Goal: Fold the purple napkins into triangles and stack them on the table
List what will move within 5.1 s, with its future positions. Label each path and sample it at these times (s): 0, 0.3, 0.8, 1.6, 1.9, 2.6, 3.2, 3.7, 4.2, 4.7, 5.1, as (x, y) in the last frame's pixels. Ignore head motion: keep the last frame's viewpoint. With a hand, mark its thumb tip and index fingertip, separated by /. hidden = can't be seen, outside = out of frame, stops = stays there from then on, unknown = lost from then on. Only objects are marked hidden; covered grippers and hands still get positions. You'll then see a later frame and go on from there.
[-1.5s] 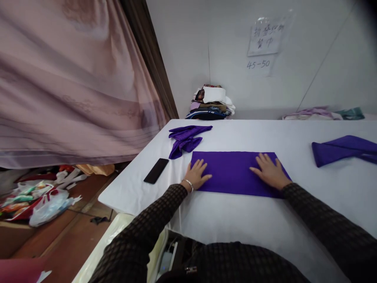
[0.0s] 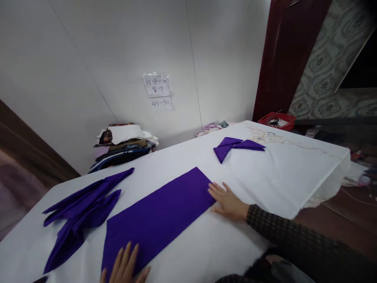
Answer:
right hand: (211, 213)/(207, 192) (196, 233)/(189, 210) (205, 227)/(197, 203) (187, 251)/(179, 224) (177, 251)/(171, 227) (173, 218)/(169, 201) (178, 191)/(176, 183) (135, 224)/(136, 211) (184, 182)/(184, 176) (177, 209)/(175, 195) (178, 208)/(176, 194)

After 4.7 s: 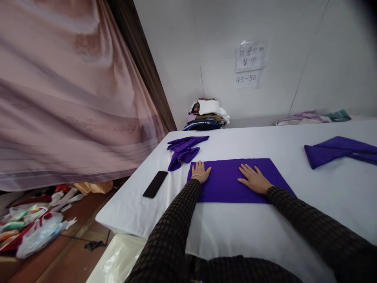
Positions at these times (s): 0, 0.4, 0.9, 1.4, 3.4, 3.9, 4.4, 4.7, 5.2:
left hand: (210, 167)/(203, 162) (226, 169)/(219, 162) (201, 178)/(196, 169) (205, 184)/(200, 173) (201, 188)/(207, 183) (204, 187)/(210, 184) (212, 185)/(209, 175) (213, 187)/(210, 176) (223, 176)/(217, 169)
right hand: (237, 180)/(237, 168) (238, 180)/(238, 168) (239, 179)/(238, 168) (239, 195)/(238, 180) (271, 193)/(271, 175) (257, 194)/(255, 178) (238, 180)/(238, 166) (225, 171)/(226, 163) (258, 162)/(261, 156)

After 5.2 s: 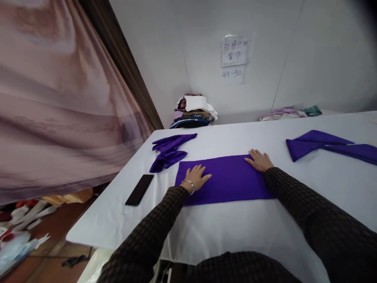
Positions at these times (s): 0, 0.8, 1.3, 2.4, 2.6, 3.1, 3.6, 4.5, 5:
right hand: (246, 159)/(248, 152) (244, 158)/(247, 152) (210, 172)/(211, 162) (249, 163)/(253, 156) (230, 170)/(234, 160) (242, 201)/(240, 182) unknown

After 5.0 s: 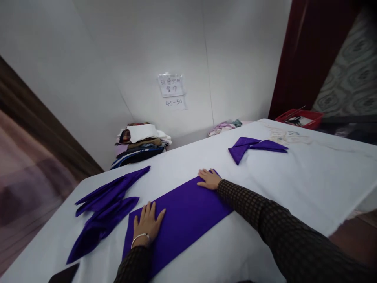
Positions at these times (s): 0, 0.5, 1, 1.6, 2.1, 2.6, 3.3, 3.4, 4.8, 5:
flat folded purple napkin: (178, 212) (178, 212) (178, 212) (178, 212) (178, 212) (178, 212) (178, 212) (178, 212) (209, 217) (217, 201)
left hand: (161, 212)/(154, 203) (180, 197)/(172, 190) (140, 217)/(130, 213) (136, 220)/(126, 218) (141, 216)/(131, 216) (181, 233)/(172, 217) (152, 282)/(159, 252) outside/(153, 261) (173, 235)/(176, 232) (155, 206)/(164, 206)
right hand: (197, 185)/(197, 175) (207, 179)/(207, 170) (209, 179)/(208, 171) (163, 217)/(164, 201) (207, 180)/(208, 171) (190, 216)/(187, 197) (240, 219)/(228, 206) (240, 216)/(227, 209) (211, 255)/(198, 256) (228, 194)/(224, 192)

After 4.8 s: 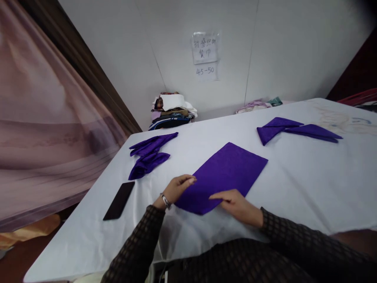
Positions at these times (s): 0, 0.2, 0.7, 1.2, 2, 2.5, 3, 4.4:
flat folded purple napkin: (224, 175) (234, 168) (237, 165) (239, 165) (239, 166) (234, 169) (219, 179) (220, 178)
left hand: (193, 179)/(196, 179) (182, 158)/(187, 161) (210, 163)/(206, 158) (212, 162)/(210, 158) (212, 164)/(209, 159) (203, 164)/(203, 158) (200, 172)/(197, 164) (218, 195)/(215, 180)
right hand: (221, 200)/(210, 197) (246, 163)/(242, 162) (253, 167)/(253, 164) (260, 161)/(263, 164) (264, 159)/(267, 159) (264, 165)/(263, 165) (252, 187)/(249, 183) (239, 172)/(238, 170)

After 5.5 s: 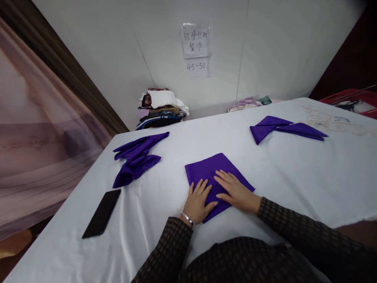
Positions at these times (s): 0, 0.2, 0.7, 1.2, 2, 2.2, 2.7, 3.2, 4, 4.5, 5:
flat folded purple napkin: (214, 182) (214, 182) (214, 182) (214, 182) (214, 182) (214, 182) (214, 182) (214, 182) (214, 182) (206, 180) (206, 180)
left hand: (216, 203)/(213, 186) (213, 197)/(209, 182) (198, 177)/(190, 167) unknown
right hand: (220, 192)/(214, 177) (217, 200)/(213, 182) (217, 199)/(213, 182) (219, 193)/(214, 177) (209, 171)/(208, 159) (210, 171)/(209, 159) (200, 235)/(191, 205) (219, 225)/(210, 198) (245, 201)/(237, 191) (232, 182)/(225, 177) (229, 166)/(231, 165)

